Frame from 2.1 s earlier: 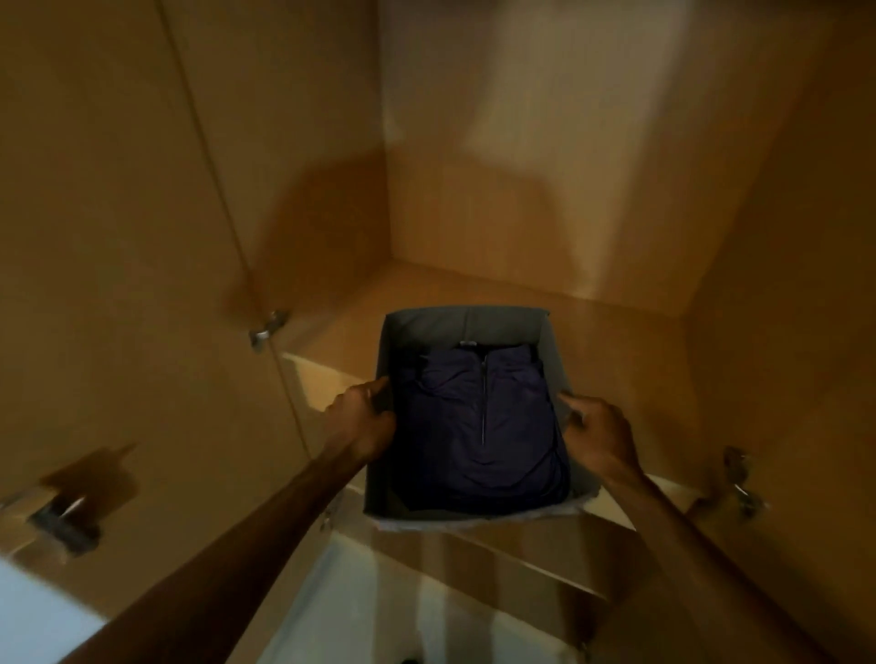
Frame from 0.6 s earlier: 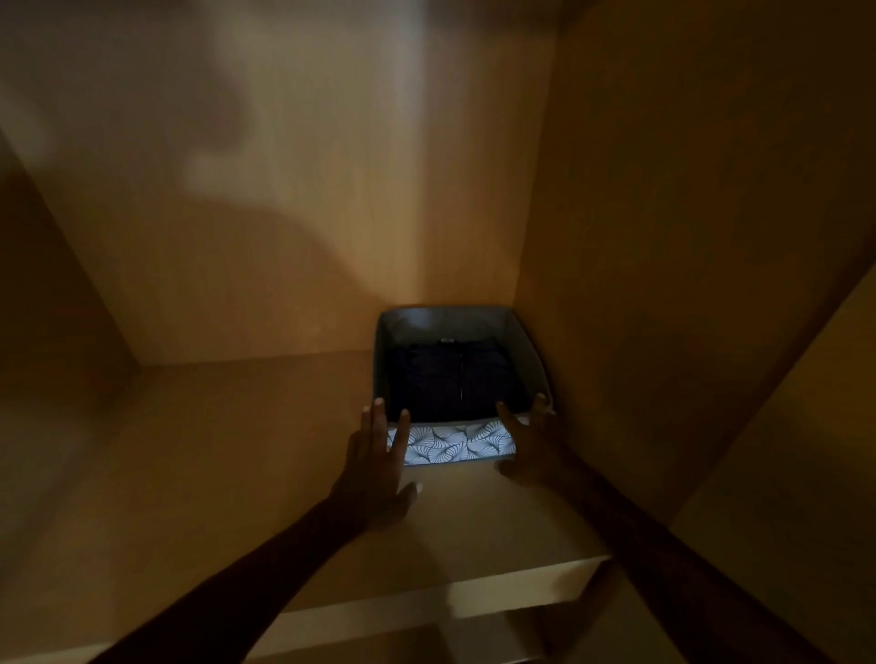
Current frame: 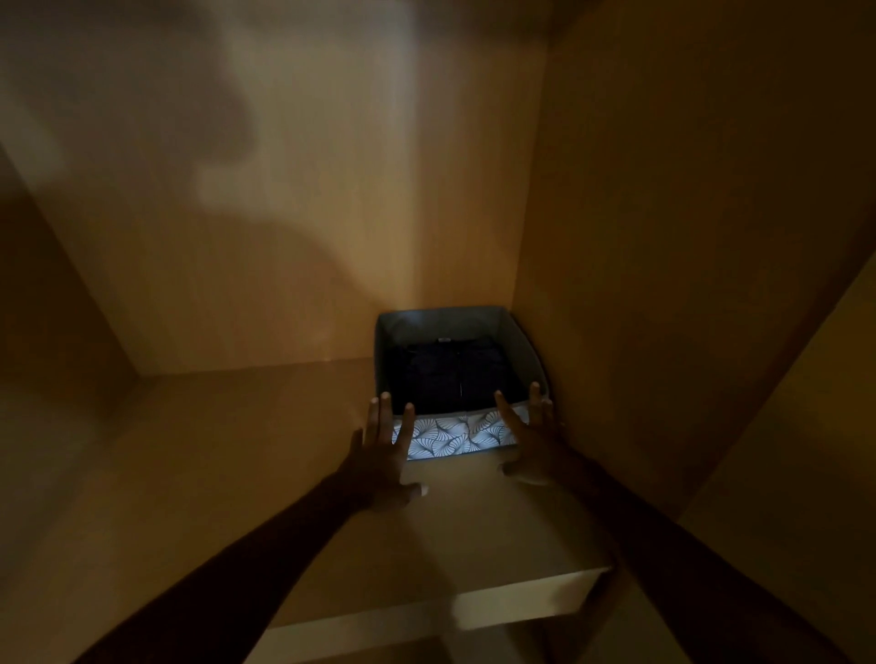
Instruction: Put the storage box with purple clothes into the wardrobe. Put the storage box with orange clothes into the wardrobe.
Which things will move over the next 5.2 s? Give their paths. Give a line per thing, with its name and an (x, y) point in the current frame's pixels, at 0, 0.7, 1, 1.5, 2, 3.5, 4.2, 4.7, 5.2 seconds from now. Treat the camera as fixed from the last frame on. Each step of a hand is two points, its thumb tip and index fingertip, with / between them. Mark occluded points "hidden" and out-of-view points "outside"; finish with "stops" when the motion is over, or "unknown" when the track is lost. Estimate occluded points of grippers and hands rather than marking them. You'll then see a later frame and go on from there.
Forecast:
left hand: (429, 492)/(410, 404) (391, 478)/(381, 446) (273, 594)/(269, 568) outside unknown
right hand: (501, 473)/(499, 391) (456, 485)/(461, 428) (348, 555)/(347, 498) outside unknown

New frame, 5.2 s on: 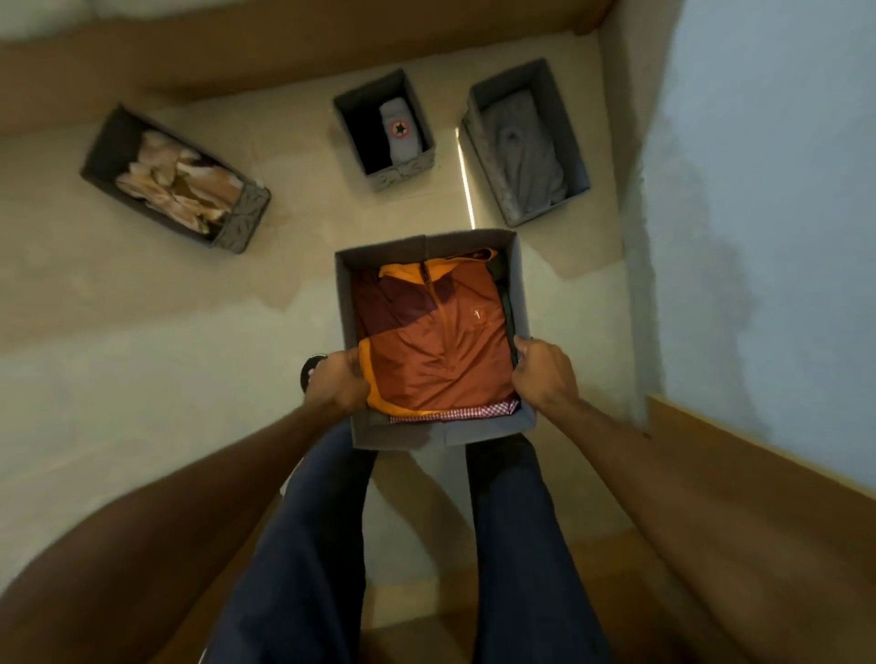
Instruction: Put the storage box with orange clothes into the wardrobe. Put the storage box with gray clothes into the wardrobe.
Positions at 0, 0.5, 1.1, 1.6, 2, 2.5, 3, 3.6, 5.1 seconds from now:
storage box with orange clothes: (434, 338) (633, 649) outside hidden hidden hidden hidden hidden hidden
left hand: (374, 373)/(374, 370) (383, 601)/(433, 466) outside unknown
right hand: (529, 365)/(520, 361) outside/(768, 644) outside unknown

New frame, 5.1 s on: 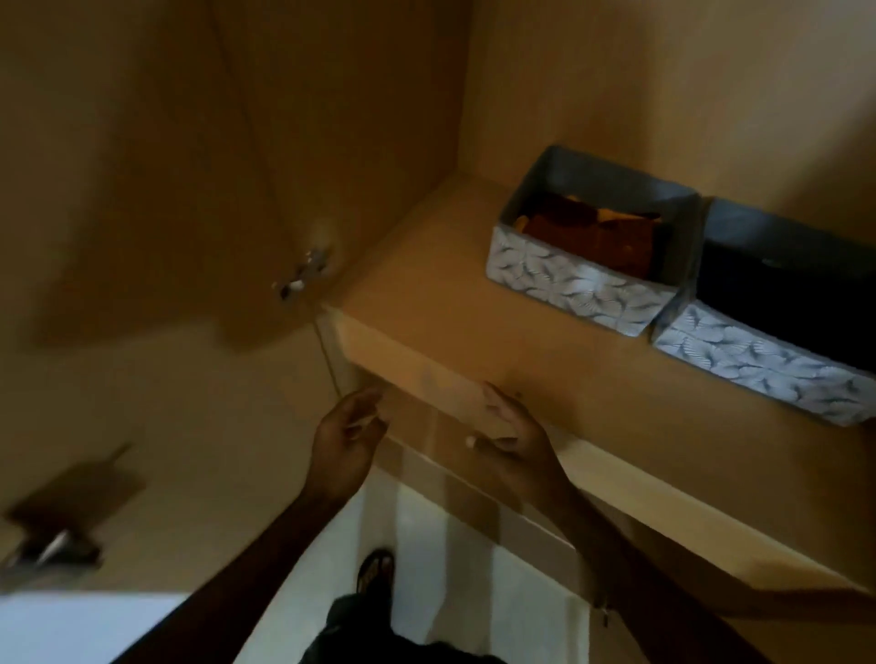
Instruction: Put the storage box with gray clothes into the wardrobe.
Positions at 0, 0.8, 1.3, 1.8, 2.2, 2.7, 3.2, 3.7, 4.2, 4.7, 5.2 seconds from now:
storage box with gray clothes: outside outside outside outside outside outside outside outside outside (358, 557) (400, 378)
left hand: (384, 417)/(382, 394) outside outside outside outside outside outside outside outside (281, 657)/(246, 546) (320, 378)/(336, 326)
right hand: (468, 437)/(485, 382) outside outside outside outside outside outside outside outside (462, 607)/(444, 547) (474, 395)/(470, 353)

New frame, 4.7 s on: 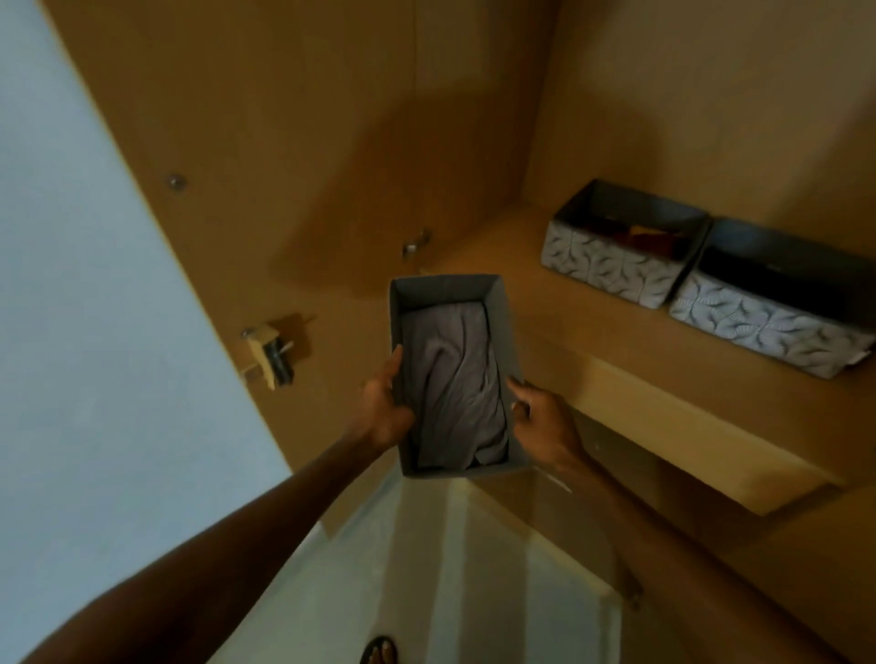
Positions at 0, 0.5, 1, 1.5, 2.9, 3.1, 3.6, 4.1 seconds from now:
storage box with gray clothes: (456, 376) (483, 293) (497, 229) (506, 206) (522, 190) (520, 183) stops
left hand: (415, 406)/(401, 344) (436, 283)/(448, 255) (491, 242)/(489, 228) (481, 231)/(478, 199) (495, 239)/(508, 193) (493, 223)/(498, 199) (444, 274)/(436, 259) (347, 413)/(328, 406)
right hand: (520, 403)/(510, 373) (531, 303)/(529, 281) (515, 242)/(518, 234) (519, 237)/(521, 224) (539, 237)/(543, 231) (529, 235)/(530, 221) (477, 261)/(475, 248) (386, 375)/(368, 359)

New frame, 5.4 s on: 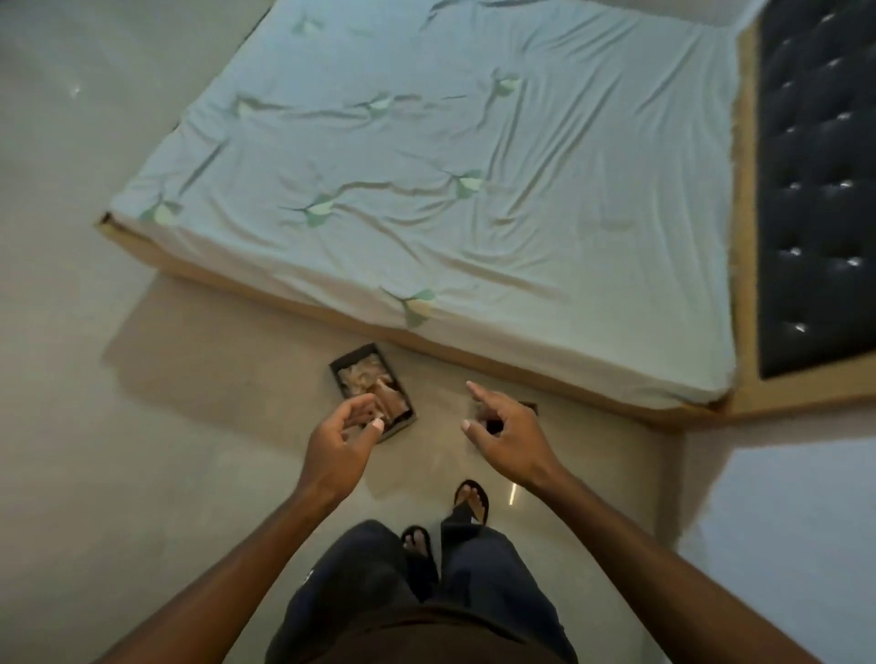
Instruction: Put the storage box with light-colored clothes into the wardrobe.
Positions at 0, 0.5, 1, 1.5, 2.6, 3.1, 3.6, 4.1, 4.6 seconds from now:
storage box with light-colored clothes: (372, 390) (372, 390) (367, 385) (404, 407) (413, 427) (464, 451) (471, 511) outside outside
left hand: (382, 421)/(378, 398) (332, 385)/(331, 379) (354, 399)/(353, 405) (376, 401)/(380, 399) (383, 434)/(381, 429) (418, 433)/(419, 433) (432, 457)/(450, 432) outside outside
right hand: (464, 422)/(469, 378) (380, 375)/(387, 359) (388, 390)/(390, 383) (409, 436)/(413, 434) (446, 443)/(447, 443) (496, 498)/(505, 493) (483, 612)/(508, 608) outside unknown

